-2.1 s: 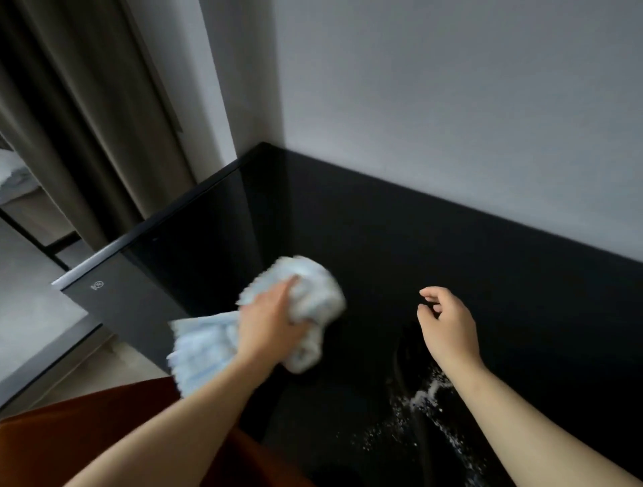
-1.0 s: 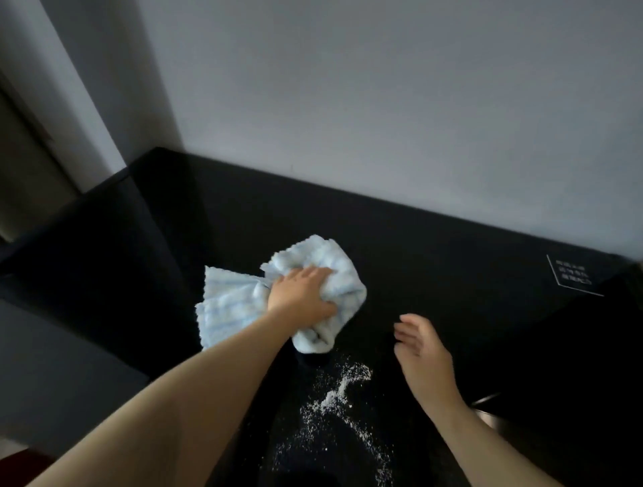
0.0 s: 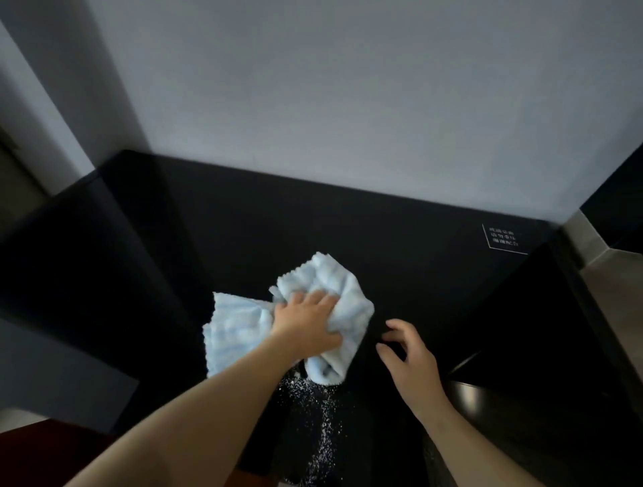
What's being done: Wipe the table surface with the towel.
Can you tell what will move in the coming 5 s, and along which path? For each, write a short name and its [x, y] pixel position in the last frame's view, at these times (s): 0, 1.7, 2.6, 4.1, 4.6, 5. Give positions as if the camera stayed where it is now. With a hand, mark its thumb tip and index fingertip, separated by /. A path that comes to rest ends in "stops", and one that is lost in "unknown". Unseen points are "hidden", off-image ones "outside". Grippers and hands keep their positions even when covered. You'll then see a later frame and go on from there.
light blue striped towel: [293, 319] [235, 422] outside outside outside outside
left hand: [334, 334]/[338, 305] [275, 407]/[275, 364] outside/[328, 483] outside outside [549, 453]/[578, 452]
right hand: [376, 347]/[379, 324] [403, 401]/[405, 368] [509, 465]/[503, 439] [528, 451]/[510, 422] outside outside/[611, 446]

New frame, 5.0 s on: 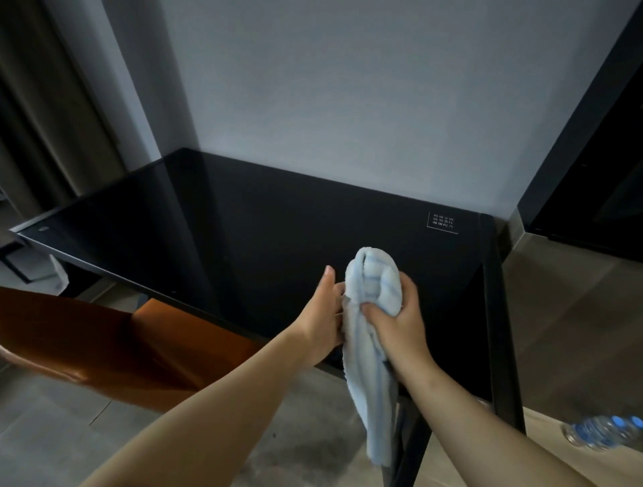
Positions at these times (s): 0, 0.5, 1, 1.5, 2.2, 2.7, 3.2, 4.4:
light blue striped towel: [370, 336] [360, 357] [399, 348] [537, 323] [447, 263] [412, 244] [404, 238] [326, 429]
left hand: [336, 270]/[371, 290] [305, 297]/[285, 286] [339, 300]/[322, 285] [356, 296]/[332, 279] [358, 294]/[345, 272] [293, 282]/[276, 268] [284, 272]/[269, 261] [250, 356]/[250, 332]
right hand: [357, 296]/[376, 275] [341, 332]/[332, 316] [379, 329]/[375, 313] [540, 291]/[560, 287] [427, 285]/[431, 252] [386, 256]/[391, 230] [394, 254]/[391, 236] [345, 410]/[332, 389]

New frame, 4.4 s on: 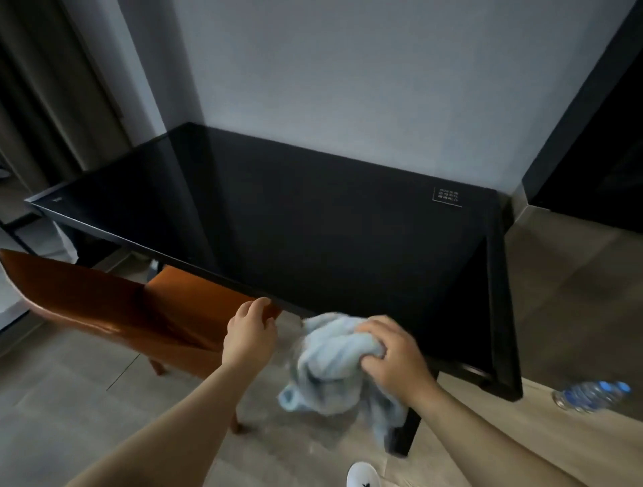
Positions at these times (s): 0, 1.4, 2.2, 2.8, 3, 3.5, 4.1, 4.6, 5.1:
light blue striped towel: [342, 372] [452, 257] [282, 282] [234, 262] [330, 219] [165, 265] [206, 311] [222, 334] [246, 416]
left hand: [267, 314]/[266, 293] [320, 258]/[311, 240] [213, 261]/[213, 241] [191, 250]/[189, 233] [193, 239]/[182, 222] [140, 226]/[133, 215] [156, 248]/[156, 238] [193, 265]/[198, 255] [196, 300]/[201, 301]
right hand: [358, 356]/[347, 338] [429, 266]/[430, 258] [307, 265]/[300, 262] [264, 232]/[261, 231] [335, 214]/[345, 211] [176, 251]/[170, 252] [198, 277]/[195, 282] [244, 287]/[235, 292] [275, 329]/[255, 315]

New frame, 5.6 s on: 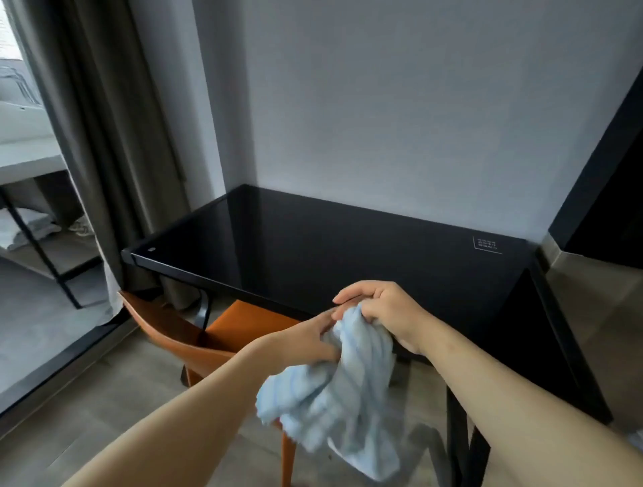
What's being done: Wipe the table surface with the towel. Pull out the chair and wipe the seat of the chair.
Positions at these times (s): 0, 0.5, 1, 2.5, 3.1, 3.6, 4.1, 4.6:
light blue striped towel: [337, 392] [305, 341] [275, 338] [272, 359] [356, 311] [274, 302] [252, 319] [184, 339]
left hand: [347, 352]/[358, 317] [275, 281]/[269, 293] [277, 295]/[284, 306] [261, 312]/[259, 293] [259, 290]/[259, 282] [225, 277]/[223, 271] [179, 287]/[186, 279] [156, 310]/[154, 324]
right hand: [359, 316]/[333, 308] [360, 283]/[364, 279] [309, 299]/[309, 284] [289, 322]/[309, 308] [342, 282]/[361, 282] [253, 288]/[251, 281] [259, 294]/[255, 288] [184, 341]/[170, 341]

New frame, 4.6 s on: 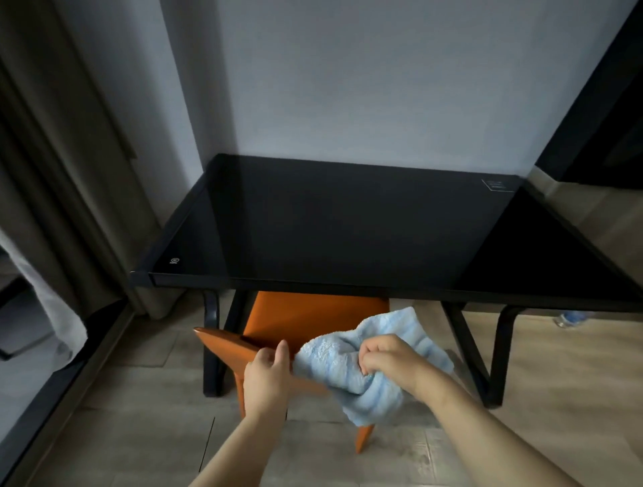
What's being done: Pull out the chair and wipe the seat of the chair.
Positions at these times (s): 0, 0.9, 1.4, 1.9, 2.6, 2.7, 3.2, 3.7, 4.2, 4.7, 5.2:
light blue striped towel: [372, 363] [337, 438] [337, 438] [346, 461] outside outside outside outside outside [562, 447] [474, 356]
orange leather chair: [306, 341] [306, 341] [316, 345] [320, 355] [319, 421] [315, 434] [301, 457] stops
left hand: [279, 339]/[287, 357] [293, 346]/[288, 366] [288, 349]/[284, 361] [290, 380]/[279, 380] outside outside outside outside outside [500, 419]/[485, 386] [446, 357]/[432, 321]
right hand: [363, 365]/[366, 373] [355, 338]/[354, 373] [343, 355]/[339, 377] [358, 381]/[361, 394] outside outside outside outside outside [574, 434]/[551, 404] [475, 344]/[457, 330]

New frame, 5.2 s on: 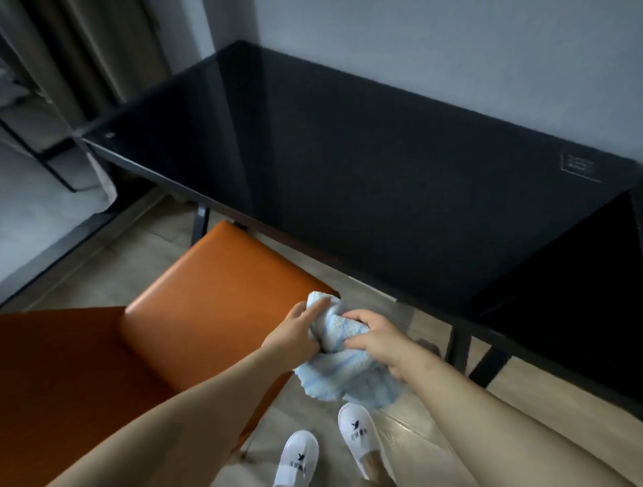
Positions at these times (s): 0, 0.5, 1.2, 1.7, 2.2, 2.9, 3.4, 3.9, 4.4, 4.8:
light blue striped towel: [342, 353] [289, 347] [229, 347] [221, 332] [217, 318] [215, 268] [198, 277] [267, 261] [220, 314] [198, 350]
left hand: [315, 339]/[328, 296] [261, 350]/[255, 336] [181, 371]/[164, 363] [166, 353]/[149, 352] [186, 342]/[157, 334] [179, 336]/[153, 330] [181, 332]/[150, 333] [179, 334]/[155, 335] [181, 377]/[159, 373] [166, 393]/[161, 396]
right hand: [343, 340]/[336, 316] [288, 338]/[290, 329] [213, 366]/[198, 337] [211, 335]/[198, 319] [200, 340]/[184, 326] [195, 276]/[195, 258] [178, 296]/[166, 284] [250, 249]/[262, 240] [206, 338]/[192, 327] [193, 381]/[170, 376]

